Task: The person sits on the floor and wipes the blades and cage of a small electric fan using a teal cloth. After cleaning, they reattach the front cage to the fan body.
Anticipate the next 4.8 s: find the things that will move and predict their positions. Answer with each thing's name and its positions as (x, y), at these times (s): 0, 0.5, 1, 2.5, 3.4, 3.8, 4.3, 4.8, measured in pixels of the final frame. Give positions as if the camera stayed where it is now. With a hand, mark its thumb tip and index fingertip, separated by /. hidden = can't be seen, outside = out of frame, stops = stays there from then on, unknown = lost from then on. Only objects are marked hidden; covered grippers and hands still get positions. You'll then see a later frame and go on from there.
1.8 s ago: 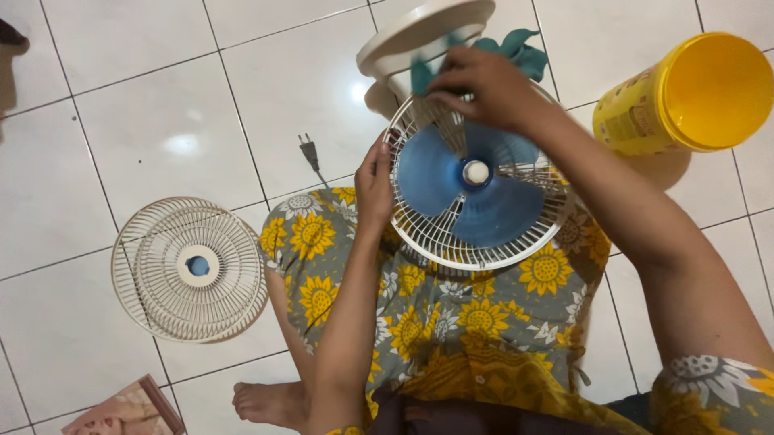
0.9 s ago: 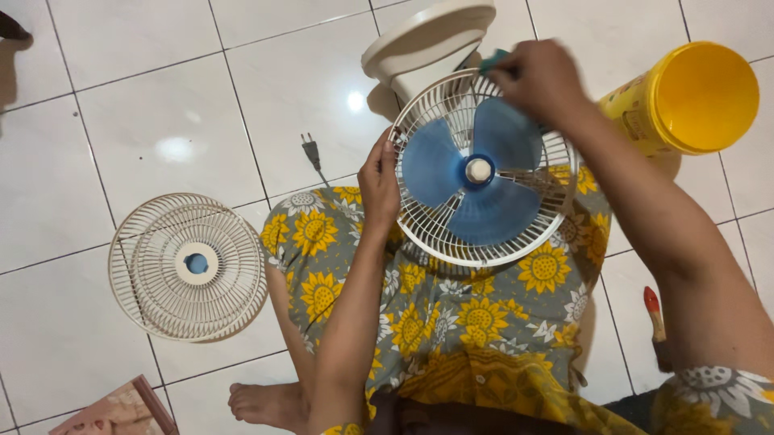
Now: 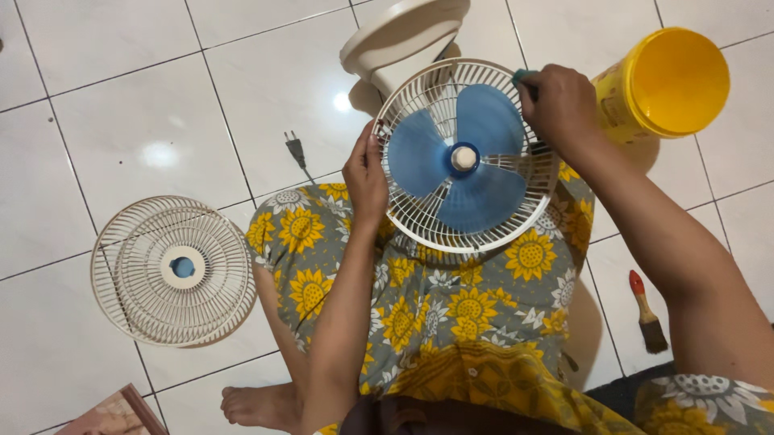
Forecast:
teal cloth: (522, 80) (587, 96) (576, 80) (552, 113) (578, 187) (565, 220) (537, 248) (475, 273)
right hand: (520, 86)/(523, 85) (586, 53)/(578, 58) (611, 30)/(596, 35) (546, 126)/(550, 119) (548, 215)/(552, 208) (495, 252)/(494, 248) (445, 261)/(450, 249) (396, 237)/(396, 227)

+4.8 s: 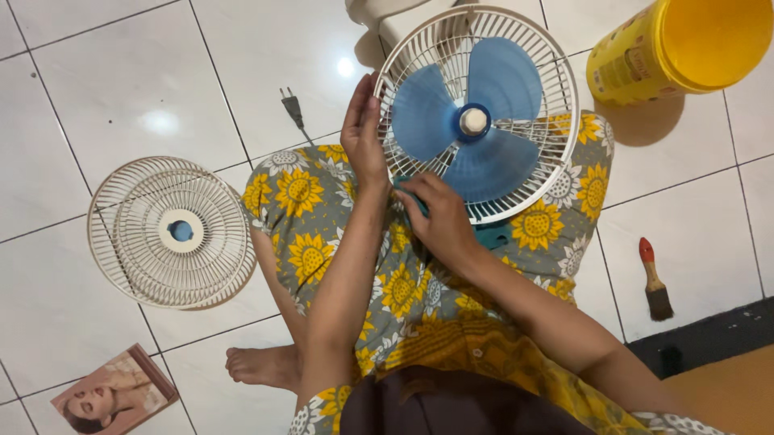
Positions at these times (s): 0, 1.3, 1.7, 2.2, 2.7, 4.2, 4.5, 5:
teal cloth: (486, 234) (403, 182) (415, 203) (404, 193) (657, 144) (493, 11) (584, 63) (576, 85)
left hand: (372, 99)/(366, 75) (342, 109)/(368, 75) (343, 110)/(372, 76) (375, 102)/(363, 76) (374, 98)/(372, 75) (396, 64)/(394, 49) (398, 68)/(393, 52) (371, 93)/(367, 80)
right hand: (402, 197)/(402, 186) (403, 189)/(397, 175) (392, 112)/(392, 101) (409, 198)/(405, 191) (679, 119)/(690, 104) (500, 6)/(493, 3) (614, 16)/(589, 21) (587, 90)/(573, 77)

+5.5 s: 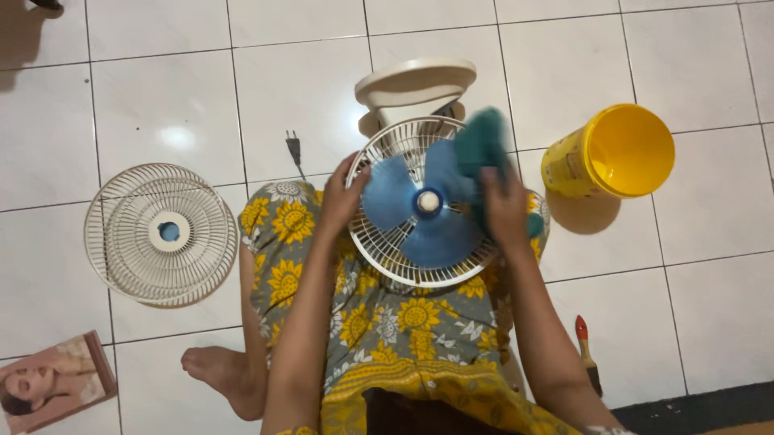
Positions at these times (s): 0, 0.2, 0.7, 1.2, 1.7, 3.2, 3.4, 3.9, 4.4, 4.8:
teal cloth: (484, 151) (489, 186) (472, 131) (487, 190) (481, 189) (579, 206) (564, 234) (432, 136) (473, 163) (472, 179)
small white electric fan with blue blades: (427, 195) (427, 201) (428, 200) (430, 207) (430, 208) (437, 204) (436, 204) (434, 200) (437, 207) (435, 211)
left hand: (368, 168)/(360, 154) (364, 172)/(363, 159) (363, 172)/(362, 158) (381, 192)/(366, 161) (382, 190)/(369, 161) (378, 209)/(361, 189) (383, 206)/(371, 194) (415, 154)/(412, 139) (407, 216)/(380, 181) (404, 213)/(389, 176)
right hand: (488, 174)/(491, 155) (414, 166)/(419, 139) (476, 125)/(470, 128) (436, 130)/(442, 139) (418, 175)/(423, 169) (651, 193)/(618, 189) (640, 197)/(612, 215) (421, 144)/(435, 130) (479, 140)/(482, 143) (430, 195)/(417, 170)

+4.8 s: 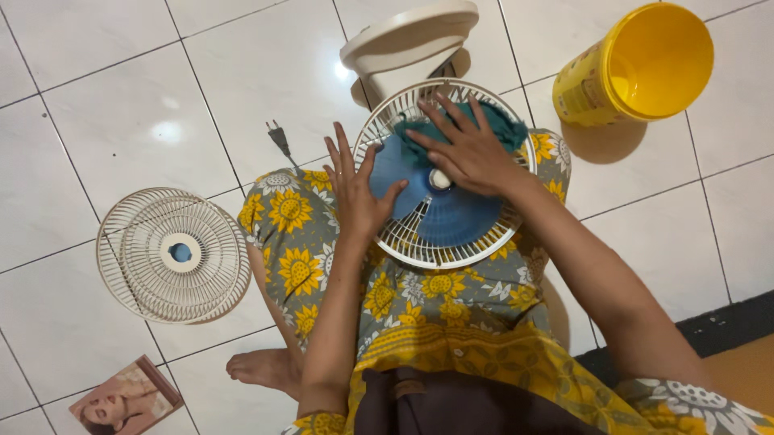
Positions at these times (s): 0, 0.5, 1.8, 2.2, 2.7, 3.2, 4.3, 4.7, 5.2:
teal cloth: (472, 127) (517, 124) (458, 121) (445, 152) (531, 134) (514, 160) (508, 162) (501, 154) (514, 165)
left hand: (407, 183)/(380, 147) (405, 178)/(368, 157) (435, 196)/(398, 149) (424, 197)/(416, 154) (431, 193)/(420, 160) (433, 190)/(420, 164) stops
right hand: (429, 157)/(409, 132) (448, 88)/(453, 85) (485, 77)/(473, 79) (446, 135)/(462, 102) (583, 95)/(598, 78) (438, 163)/(438, 151) (455, 173)/(460, 170) (479, 168)/(487, 175) (446, 163)/(449, 155)

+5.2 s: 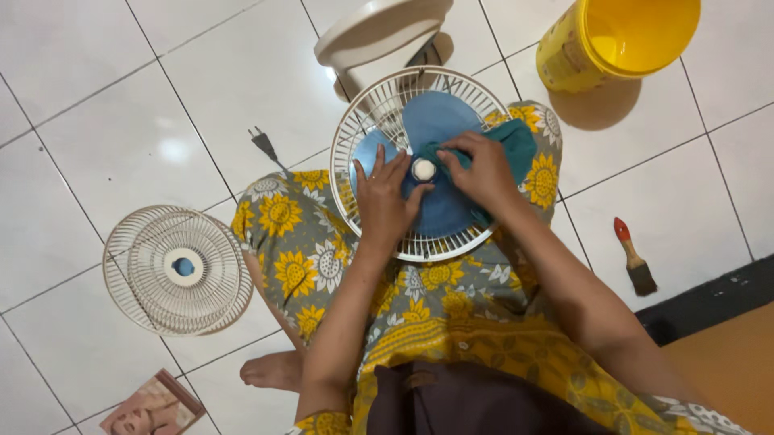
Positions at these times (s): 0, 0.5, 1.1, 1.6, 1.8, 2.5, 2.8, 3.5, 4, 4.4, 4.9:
teal cloth: (510, 147) (488, 174) (514, 161) (482, 202) (511, 165) (528, 159) (500, 138) (486, 115) (489, 106) (487, 167) (513, 189)
left hand: (430, 187)/(409, 157) (430, 200)/(385, 139) (447, 189)/(374, 123) (445, 194)/(406, 96) (446, 216)/(376, 145) (416, 203)/(385, 158) (397, 178)/(364, 125) (385, 169)/(368, 136) (385, 162)/(368, 128) (391, 155)/(378, 120) (399, 143)/(381, 115)
right hand: (441, 153)/(443, 144) (494, 153)/(494, 150) (429, 152)/(436, 146) (450, 142)/(467, 156) (528, 101)/(530, 102) (455, 161)/(458, 157) (493, 115)/(507, 122) (415, 158)/(423, 153) (431, 151)/(439, 140) (443, 150)/(458, 155) (511, 155)/(533, 180)

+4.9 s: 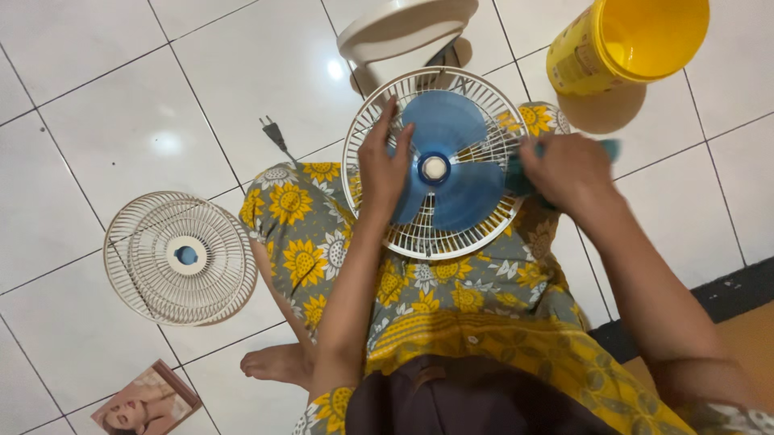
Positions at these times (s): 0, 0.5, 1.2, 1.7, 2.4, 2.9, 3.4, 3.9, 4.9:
teal cloth: (522, 175) (512, 163) (506, 146) (527, 168) (503, 172) (467, 94) (479, 112) (480, 111) (455, 92)
left hand: (410, 126)/(392, 97) (425, 197)/(380, 153) (416, 189)/(379, 131) (411, 183)/(388, 117) (410, 168)/(381, 126) (453, 211)/(391, 165) (434, 194)/(409, 156) (417, 193)/(415, 169) (435, 194)/(429, 165)
right hand: (522, 141)/(543, 167) (439, 160)/(443, 152) (446, 156)/(451, 152) (472, 184)/(478, 182) (478, 217)/(454, 183) (501, 109)/(480, 82) (463, 161)/(461, 151) (427, 137)/(432, 126) (432, 130)/(435, 127)

